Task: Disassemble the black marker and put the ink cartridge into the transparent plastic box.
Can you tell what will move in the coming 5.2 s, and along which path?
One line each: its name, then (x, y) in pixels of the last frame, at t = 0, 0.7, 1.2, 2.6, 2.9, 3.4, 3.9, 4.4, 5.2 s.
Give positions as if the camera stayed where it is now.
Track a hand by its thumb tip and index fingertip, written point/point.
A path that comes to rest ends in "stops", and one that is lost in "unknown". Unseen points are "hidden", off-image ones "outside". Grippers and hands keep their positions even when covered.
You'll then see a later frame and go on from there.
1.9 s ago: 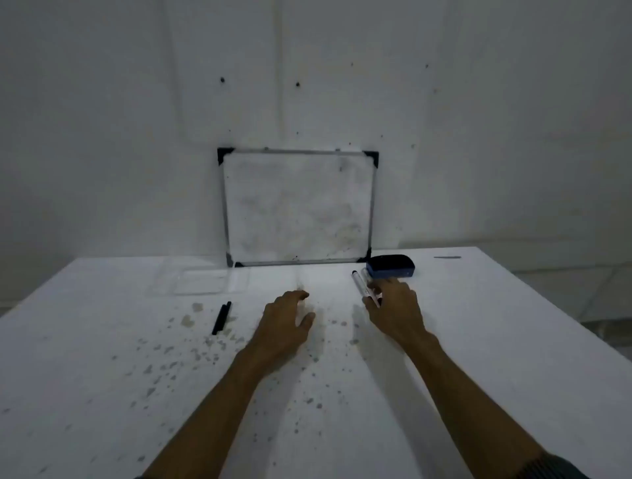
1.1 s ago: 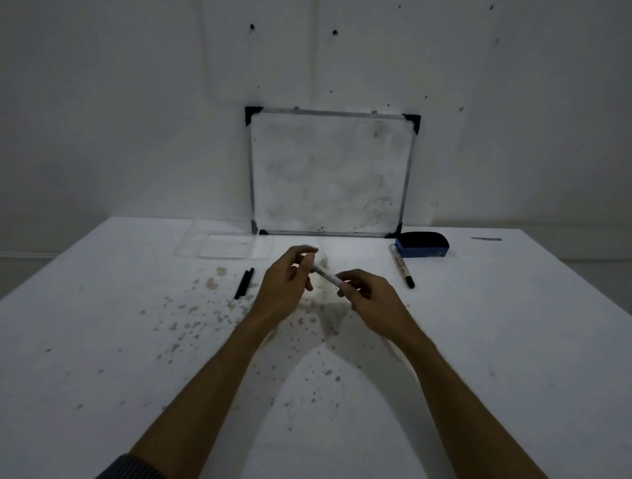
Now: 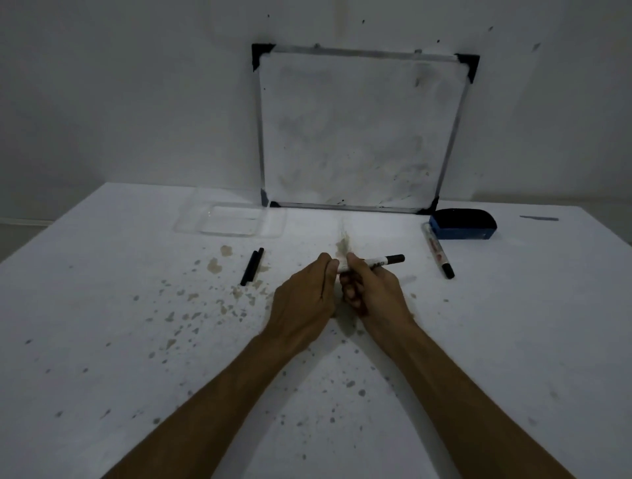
white marker with black cap: (367, 264) (365, 260) (364, 255) (368, 255) (334, 272) (378, 256) (359, 260) (355, 275) (362, 285)
black ink cartridge: hidden hidden hidden hidden hidden (333, 277) (317, 280) (310, 273) (244, 200)
left hand: (331, 262)/(328, 281) (327, 260)/(326, 289) (332, 262)/(331, 287) (310, 263)/(350, 270) (313, 264)/(350, 269) (332, 276)/(352, 274) (322, 280)/(326, 276) (313, 278)/(311, 275) (240, 199)/(243, 197)
right hand: (349, 255)/(344, 273) (346, 250)/(336, 271) (342, 250)/(337, 269) (325, 270)/(329, 267) (307, 285)/(315, 289) (356, 253)/(356, 258) (356, 270)/(365, 246) (356, 272)/(357, 276) (286, 226)/(287, 227)

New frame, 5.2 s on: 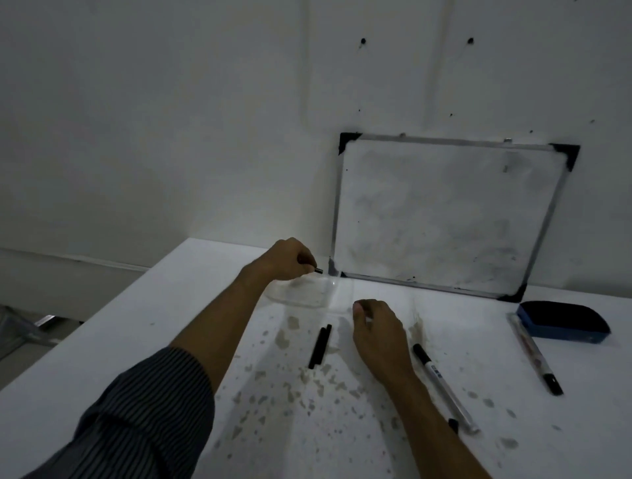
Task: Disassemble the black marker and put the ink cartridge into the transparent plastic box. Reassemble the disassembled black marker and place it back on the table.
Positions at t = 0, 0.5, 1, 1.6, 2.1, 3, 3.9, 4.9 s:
white marker with black cap: (445, 388) (445, 388) (443, 380) (441, 370) (329, 374) (279, 338) (326, 332) (392, 379)
black ink cartridge: (324, 344) (324, 344) (324, 344) (324, 344) (324, 344) (322, 351) (402, 339) (443, 357)
left hand: (311, 268)/(312, 266) (317, 267)/(318, 258) (384, 363)/(385, 349) (386, 385)/(387, 364) (335, 382)/(336, 359) (276, 336)/(282, 330) (328, 332)/(332, 322) (405, 377)/(412, 359)
right hand: (358, 304)/(356, 304) (358, 306)/(357, 303) (418, 357)/(418, 344) (464, 392)/(469, 395) (363, 369)/(363, 359) (341, 347)/(343, 342) (431, 346)/(425, 334) (464, 348)/(458, 336)

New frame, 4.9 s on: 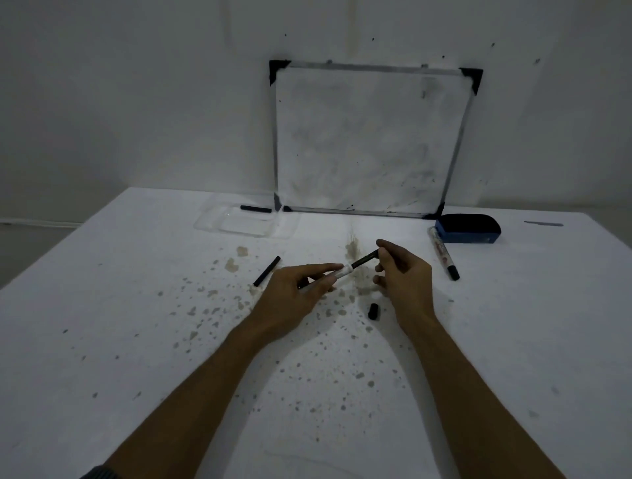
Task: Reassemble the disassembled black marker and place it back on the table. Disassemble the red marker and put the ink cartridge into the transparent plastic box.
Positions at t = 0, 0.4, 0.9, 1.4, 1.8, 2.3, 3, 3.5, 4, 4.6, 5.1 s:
white marker with black cap: (325, 281) (326, 276) (321, 275) (328, 261) (338, 268) (339, 267) (340, 279) (382, 237) (354, 219) stops
white marker with red label: (443, 254) (443, 254) (443, 254) (443, 254) (443, 254) (443, 254) (443, 254) (443, 254) (443, 254) (439, 245) (397, 251)
small black marker end plug: (373, 312) (373, 312) (375, 281) (377, 251) (365, 251) (364, 251) (367, 267) hidden hidden (386, 222) (386, 222)
black ink cartridge: (366, 259) (350, 260) hidden hidden hidden hidden hidden hidden hidden hidden hidden
left hand: (333, 274)/(340, 261) (328, 269)/(338, 260) (322, 266)/(335, 266) (331, 254)/(339, 252) (346, 265)/(349, 252) (340, 260)/(350, 256) (329, 270)/(345, 265) (343, 253)/(333, 238) (346, 265)/(335, 244) (366, 282)/(352, 255) (351, 250)/(342, 233)
right hand: (383, 250)/(380, 243) (360, 257)/(354, 248) (357, 302)/(383, 294) (384, 249)/(376, 238) (371, 248)/(365, 243) (369, 250)/(363, 245) (353, 273)/(351, 252) (393, 242)/(397, 239) (364, 221)/(367, 216) (438, 262)/(454, 253) (414, 263)/(413, 257)

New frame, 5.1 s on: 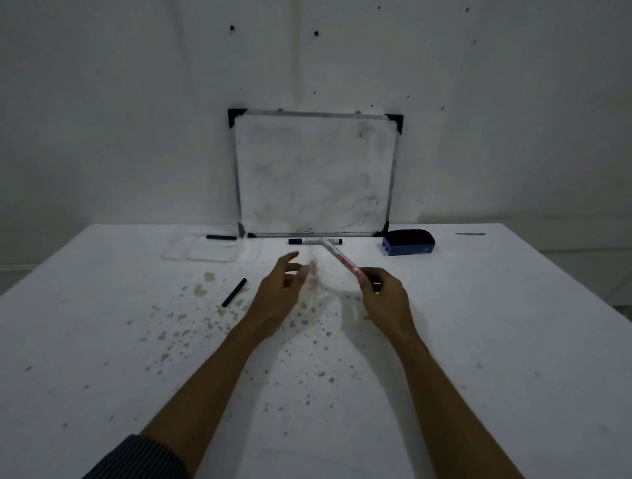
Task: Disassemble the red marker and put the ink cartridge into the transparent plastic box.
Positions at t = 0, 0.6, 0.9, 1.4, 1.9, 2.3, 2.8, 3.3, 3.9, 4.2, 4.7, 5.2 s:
white marker with red label: (349, 264) (334, 268) (337, 274) (332, 269) (333, 276) (332, 274) (343, 273) (340, 274) (344, 262) (304, 281) (328, 272) (340, 275)
small white marker end plug: hidden hidden hidden hidden hidden hidden (294, 273) (301, 295) hidden hidden hidden (301, 295)
black ink cartridge: hidden hidden hidden hidden hidden hidden hidden hidden hidden hidden (286, 304) (299, 301)
left hand: (307, 265)/(301, 252) (311, 284)/(310, 291) (309, 282)/(314, 283) (293, 266)/(297, 297) (302, 279)/(305, 306) (297, 270)/(298, 302) (291, 270)/(296, 288) (305, 292)/(294, 271) (286, 278)/(318, 285) (280, 279)/(315, 281) (287, 278)/(319, 285) (293, 304)/(308, 298)
right hand: (362, 272)/(362, 268) (324, 264)/(317, 279) (323, 266)/(319, 283) (316, 263)/(313, 278) (317, 268)/(315, 286) (321, 264)/(316, 284) (333, 264)/(326, 277) (332, 264)/(325, 277) (328, 258)/(324, 265) (281, 288)/(282, 300) (309, 272)/(309, 276) (327, 267)/(319, 284)

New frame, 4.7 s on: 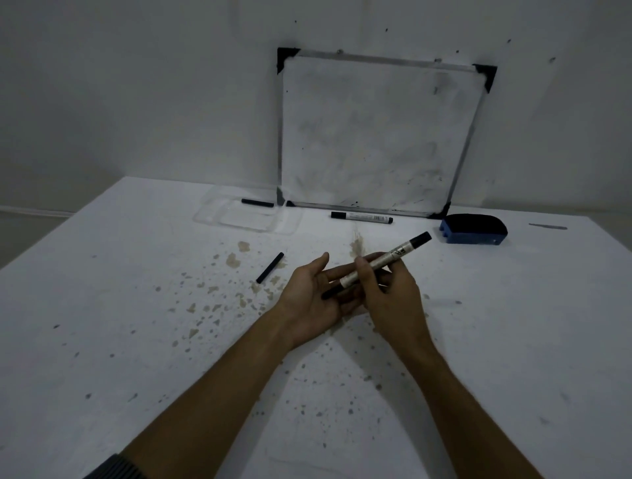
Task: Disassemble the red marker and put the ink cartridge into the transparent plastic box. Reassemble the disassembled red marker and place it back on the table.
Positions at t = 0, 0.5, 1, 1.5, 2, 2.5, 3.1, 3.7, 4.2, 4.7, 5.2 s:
white marker with red label: (385, 260) (397, 264) (384, 264) (378, 289) (378, 289) (378, 289) (378, 289) (378, 289) (378, 289) (399, 278) (325, 257)
black ink cartridge: (332, 291) (346, 288) (332, 275) (338, 280) (282, 237) (249, 199) (247, 209) stops
black ink cartridge: (270, 268) (270, 268) (270, 268) (270, 268) (270, 268) (270, 268) (270, 268) (272, 268) (411, 260) (422, 250) (376, 246)
left hand: (332, 259)/(368, 270) (339, 292)/(356, 286) (335, 271)/(337, 280) (332, 273)/(334, 278) (238, 223)/(238, 244) (226, 245)/(193, 228) (229, 243)/(215, 238) (247, 257)/(247, 249) (349, 290)/(352, 275) (400, 280)/(399, 269) (331, 245)/(329, 273)
right hand: (362, 257)/(361, 260) (382, 253)/(369, 270) (378, 280)/(390, 273) (347, 282)/(348, 260) (294, 244)/(295, 240) (256, 197)/(259, 195) (261, 186)/(264, 189) (284, 267)/(284, 262) (424, 276)/(421, 271) (436, 266)/(432, 263) (391, 252)/(384, 252)

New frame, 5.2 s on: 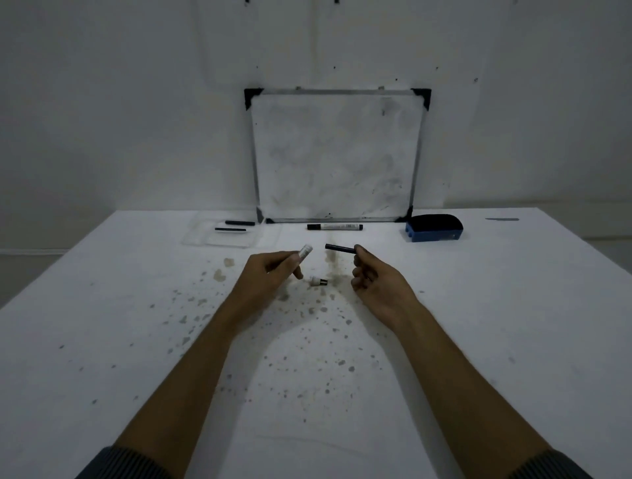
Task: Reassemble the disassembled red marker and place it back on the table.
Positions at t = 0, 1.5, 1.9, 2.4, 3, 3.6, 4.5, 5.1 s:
white marker with red label: (294, 261) (277, 272) (283, 272) (301, 277) (297, 275) (297, 279) (312, 267) (332, 263)
small white marker end plug: (318, 282) (318, 282) (328, 258) (328, 262) (320, 259) (320, 265) (346, 246) hidden
left hand: (300, 250)/(302, 276) (283, 251)/(291, 248) (294, 255)/(299, 249) (312, 277)/(314, 261) (303, 268)/(313, 265) (305, 268)/(311, 285) (328, 238)/(328, 264) (324, 257)/(326, 267)
right hand: (355, 252)/(350, 253) (316, 269)/(318, 255) (330, 258)/(326, 252) (332, 248)/(325, 256) (327, 256)/(321, 250) (325, 264)/(320, 258) (339, 265)/(337, 235) (338, 265)/(342, 257)

